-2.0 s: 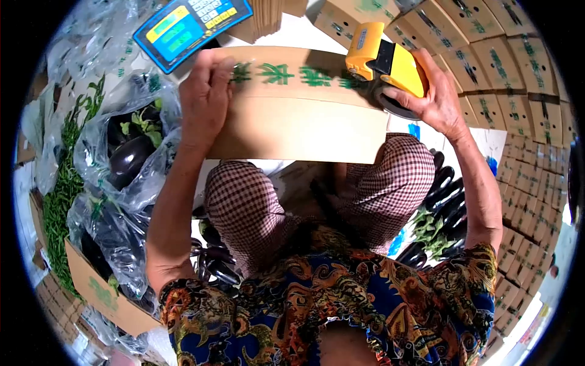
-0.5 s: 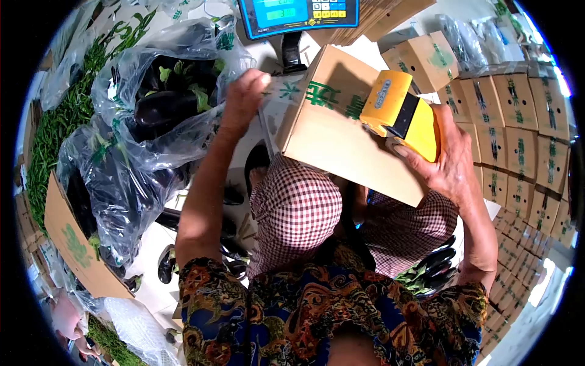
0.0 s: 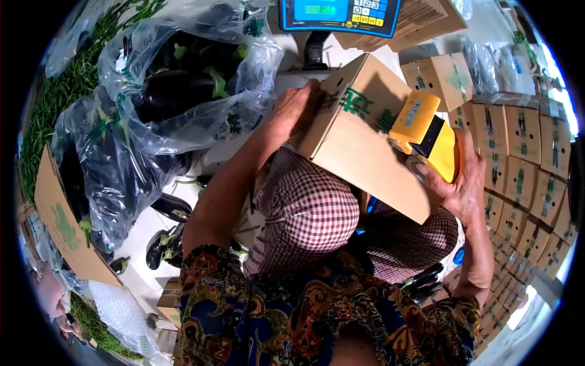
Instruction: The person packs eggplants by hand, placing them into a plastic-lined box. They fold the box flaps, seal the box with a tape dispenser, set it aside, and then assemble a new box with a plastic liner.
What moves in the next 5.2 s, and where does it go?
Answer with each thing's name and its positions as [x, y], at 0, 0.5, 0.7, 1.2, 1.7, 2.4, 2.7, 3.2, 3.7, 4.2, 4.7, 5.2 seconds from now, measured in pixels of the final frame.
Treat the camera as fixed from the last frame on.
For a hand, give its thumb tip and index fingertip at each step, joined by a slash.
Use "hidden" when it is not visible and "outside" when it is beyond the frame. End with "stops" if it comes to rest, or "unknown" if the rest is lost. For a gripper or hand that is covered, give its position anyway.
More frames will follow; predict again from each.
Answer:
cardboard box with eggplant print: [364, 135] [359, 138] [365, 136] [382, 155] [388, 145] [389, 147] [388, 144] [392, 147] [389, 148] [420, 156] [361, 132] [429, 147]
yellow tape dispenser: [425, 139] [429, 141] [423, 140] [425, 142] [455, 189] [421, 184] [424, 196] [428, 176] [403, 161] [419, 152] stops
left hand: [319, 94]/[318, 90] [326, 60]/[326, 62] [325, 83]/[329, 79] [385, 81]/[374, 46] [379, 70]/[371, 42] [387, 67]/[378, 46] [388, 72]/[379, 48] [388, 71]/[377, 47] [400, 75]/[384, 50] [404, 75]/[385, 50] [337, 32]/[317, 38] [343, 55]/[325, 54]
right hand: [425, 166]/[448, 135] [424, 166]/[447, 134] [423, 166]/[446, 130] [439, 179]/[460, 150] [459, 213]/[472, 195] [422, 198]/[431, 186] [424, 211]/[434, 201] [417, 174]/[416, 169] [413, 157]/[408, 155] [460, 155]/[450, 134] [409, 138]/[392, 132] [484, 187]/[479, 169]

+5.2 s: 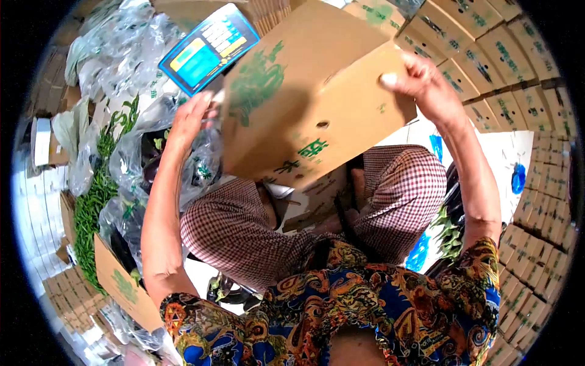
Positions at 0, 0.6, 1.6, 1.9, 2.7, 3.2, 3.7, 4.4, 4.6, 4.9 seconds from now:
cardboard box with eggplant print: [311, 96] [308, 134] [311, 140] [299, 161] [293, 156] [337, 161] [317, 145] [303, 153] stops
blue plastic liner bag: hidden hidden hidden hidden [417, 221] [418, 230] [432, 216] [445, 218] [462, 225] [433, 171]
left hand: [208, 93]/[214, 96] [253, 121]/[252, 107] [252, 133]/[249, 139] [253, 136]/[243, 126] [259, 158]/[237, 135] [347, 209]/[341, 187] [339, 218]/[336, 207] [431, 237]/[450, 181] [463, 227]/[462, 209] [419, 173]/[414, 149]
right hand: [384, 78]/[371, 68] [313, 117]/[336, 75] [353, 110]/[356, 105] [369, 124]/[367, 113] [411, 216]/[412, 218] [415, 233]/[418, 233] [450, 196]/[449, 198] [473, 190]/[470, 200] [492, 215]/[492, 213] [458, 188]/[463, 184]

